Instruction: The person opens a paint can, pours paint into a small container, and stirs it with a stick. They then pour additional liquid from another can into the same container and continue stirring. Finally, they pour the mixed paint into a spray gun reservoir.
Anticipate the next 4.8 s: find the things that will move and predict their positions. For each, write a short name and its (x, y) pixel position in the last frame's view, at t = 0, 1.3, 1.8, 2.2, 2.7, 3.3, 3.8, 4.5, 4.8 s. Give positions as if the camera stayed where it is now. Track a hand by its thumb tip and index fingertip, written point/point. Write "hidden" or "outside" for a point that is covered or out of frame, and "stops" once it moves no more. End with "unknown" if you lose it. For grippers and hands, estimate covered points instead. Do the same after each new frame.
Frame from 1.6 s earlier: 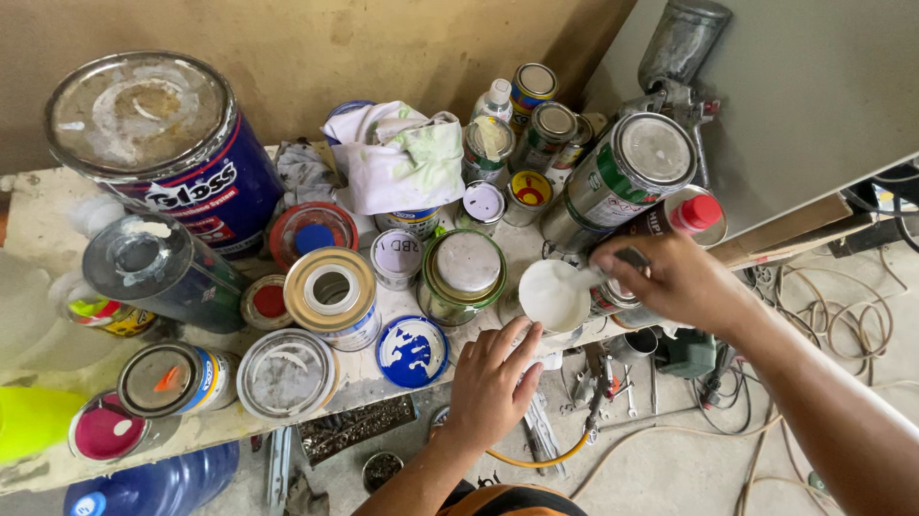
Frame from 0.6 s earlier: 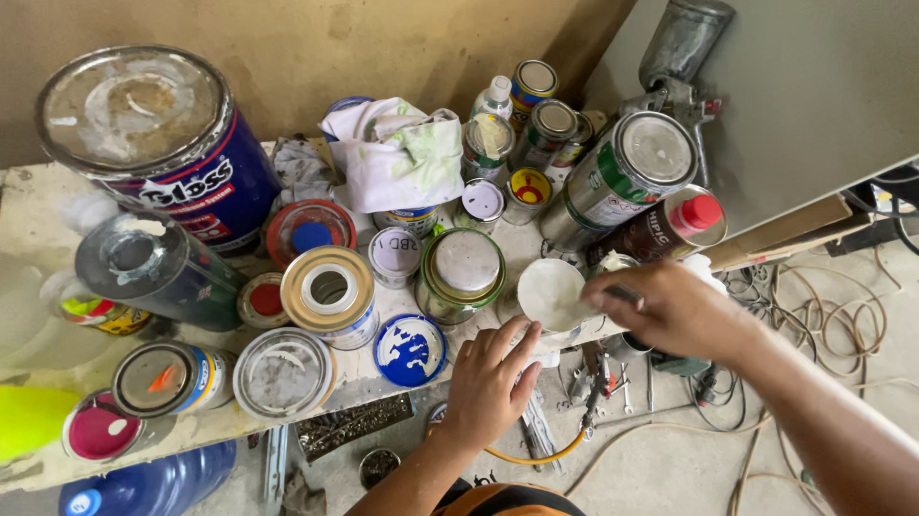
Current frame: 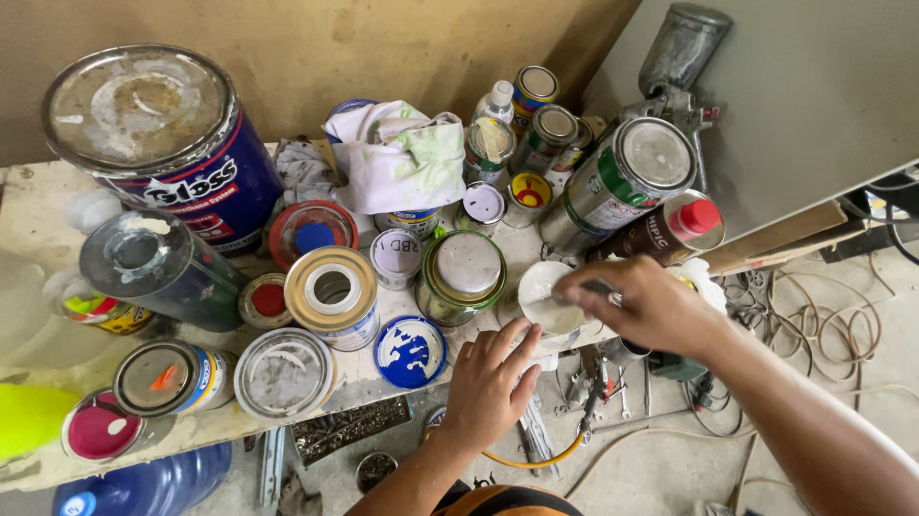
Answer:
metal stirring spatula with dark handle: (572, 297) (575, 300) (577, 277) (577, 277) (592, 280) (571, 294) (589, 265) (573, 280) (582, 302)
right hand: (576, 296)/(565, 285) (583, 301)/(573, 289) (583, 280)/(573, 269) (588, 281)/(576, 272) (596, 279)/(587, 270) (574, 296)/(564, 284) (580, 278)/(572, 270) (570, 285)/(560, 275) (580, 301)/(570, 291)

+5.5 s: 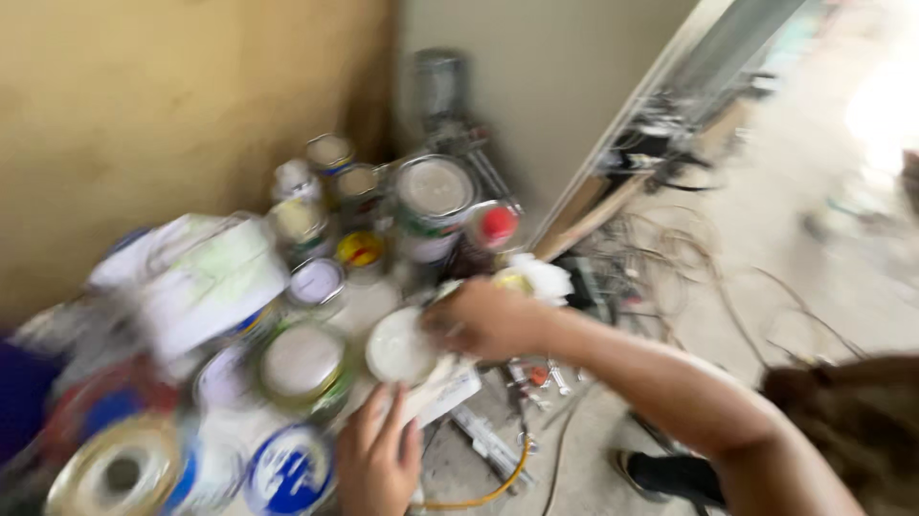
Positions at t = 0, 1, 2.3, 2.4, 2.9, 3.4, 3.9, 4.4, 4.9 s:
metal stirring spatula with dark handle: (434, 324) (411, 345) (429, 308) (446, 306) (514, 280) (524, 274) (461, 328) (445, 334) (418, 347)
left hand: (414, 427)/(400, 393) (403, 420)/(384, 390) (432, 418)/(411, 381) stops
right hand: (438, 352)/(414, 330) (406, 355)/(397, 351) (429, 314)/(425, 309) (442, 297)/(440, 293) (568, 240)/(546, 254) (582, 239)/(560, 247) (461, 324)/(455, 316) (441, 335)/(432, 324) (417, 347)/(412, 335)

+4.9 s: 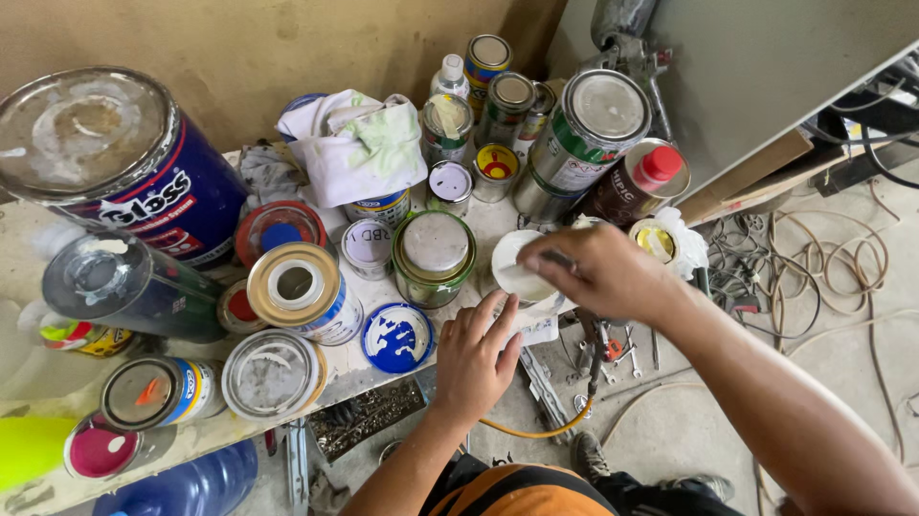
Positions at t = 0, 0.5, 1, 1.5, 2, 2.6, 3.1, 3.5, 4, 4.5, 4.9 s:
metal stirring spatula with dark handle: (537, 262) (550, 229) (567, 262) (539, 269) (547, 239) (550, 276) (538, 242) (551, 232) (565, 257) (541, 274) (534, 273)
right hand: (538, 261)/(532, 250) (554, 239)/(548, 231) (555, 254)/(550, 246) (540, 266)/(532, 256) (554, 244)/(543, 240) (554, 273)/(541, 263) (549, 256)/(541, 248) (550, 249)/(540, 240) (559, 257)/(547, 248) (544, 273)/(533, 264) (538, 272)/(529, 264)

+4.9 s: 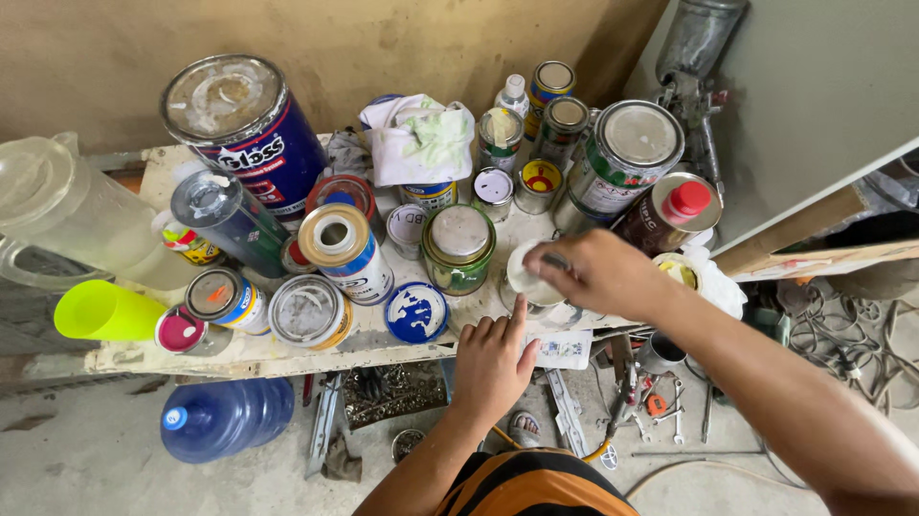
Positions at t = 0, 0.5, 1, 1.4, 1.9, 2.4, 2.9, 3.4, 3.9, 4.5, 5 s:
metal stirring spatula with dark handle: (543, 267) (571, 237) (571, 267) (569, 269) (548, 260) (579, 239) (582, 264) (550, 276) (578, 249) (621, 253) (624, 256)
tall blue and white can with open gold top: (347, 255) (347, 255) (347, 255) (347, 255) (347, 255) (347, 255) (354, 254) (327, 238) (547, 375) (618, 399) (618, 409)
left hand: (536, 344)/(519, 295) (536, 346)/(521, 298) (537, 348)/(521, 296) (537, 349)/(521, 297) (538, 349)/(520, 296) (527, 347)/(515, 297) (390, 265)/(281, 230) (367, 232)/(283, 198) (570, 420)/(560, 339) (676, 390)/(681, 359) (666, 380)/(671, 352)
right hand: (545, 265)/(542, 260) (560, 247)/(557, 242) (569, 265)/(563, 261) (563, 264)/(560, 260) (551, 263)/(544, 256) (575, 247)/(571, 244) (579, 258)/(575, 250) (551, 278)/(547, 268) (579, 242)/(571, 243) (608, 254)/(603, 207) (620, 264)/(605, 217)

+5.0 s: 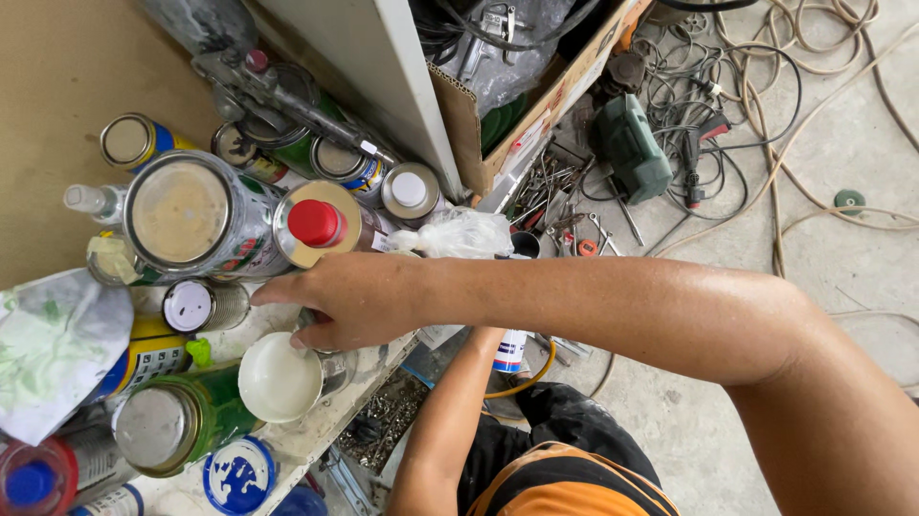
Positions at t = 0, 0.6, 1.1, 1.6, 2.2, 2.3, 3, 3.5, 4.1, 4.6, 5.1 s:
metal stirring spatula with dark handle: (309, 324) (313, 325) hidden hidden (267, 356) (240, 378) (257, 380) (253, 375) (229, 397) (244, 361) (278, 364)
tall blue and white can with open gold top: (510, 347) (508, 348) (506, 349) (494, 338) outside outside (47, 512) (36, 503) (65, 510) (80, 501) (80, 501)
left hand: (531, 290)/(520, 262) (527, 291)/(513, 260) (518, 303)/(501, 272) (519, 336)/(493, 300) outside outside outside outside outside (303, 413)/(226, 335) (311, 400)/(246, 304)
right hand: (300, 346)/(253, 300) (308, 344)/(261, 298) (309, 332)/(276, 287) (293, 337)/(253, 291) (254, 369)/(255, 337) (224, 387)/(233, 362) (232, 388)/(257, 362) (244, 392)/(261, 364) (211, 411)/(227, 378) (223, 383)/(244, 356) (259, 378)/(271, 360)

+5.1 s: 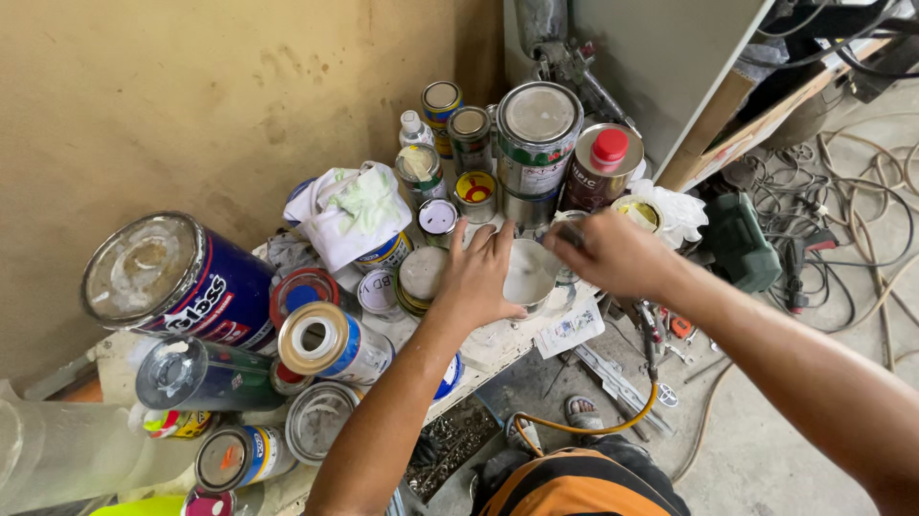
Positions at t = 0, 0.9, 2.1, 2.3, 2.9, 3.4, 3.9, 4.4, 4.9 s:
small open tin of white paint: (527, 274) (527, 274) (539, 276) (534, 276) (609, 315) (738, 300) (724, 269) (700, 259) (689, 259)
metal stirring spatula with dark handle: (557, 244) (535, 269) (582, 282) (581, 284) (688, 308) (817, 305) (780, 261) (737, 248) (722, 244)
left hand: (520, 316)/(507, 220) (523, 316)/(504, 215) (529, 311)/(536, 224) (528, 312)/(536, 228) (599, 360)/(615, 257) (731, 340)/(714, 250) (581, 399)/(556, 366) (519, 450)/(491, 426) (524, 455)/(491, 431)
right hand: (547, 247)/(544, 246) (527, 269)/(527, 265) (518, 330)/(560, 269) (515, 323)/(561, 264) (572, 355)/(643, 282) (703, 325)/(781, 272) (708, 295)/(750, 241) (689, 283)/(714, 232) (685, 285)/(701, 233)

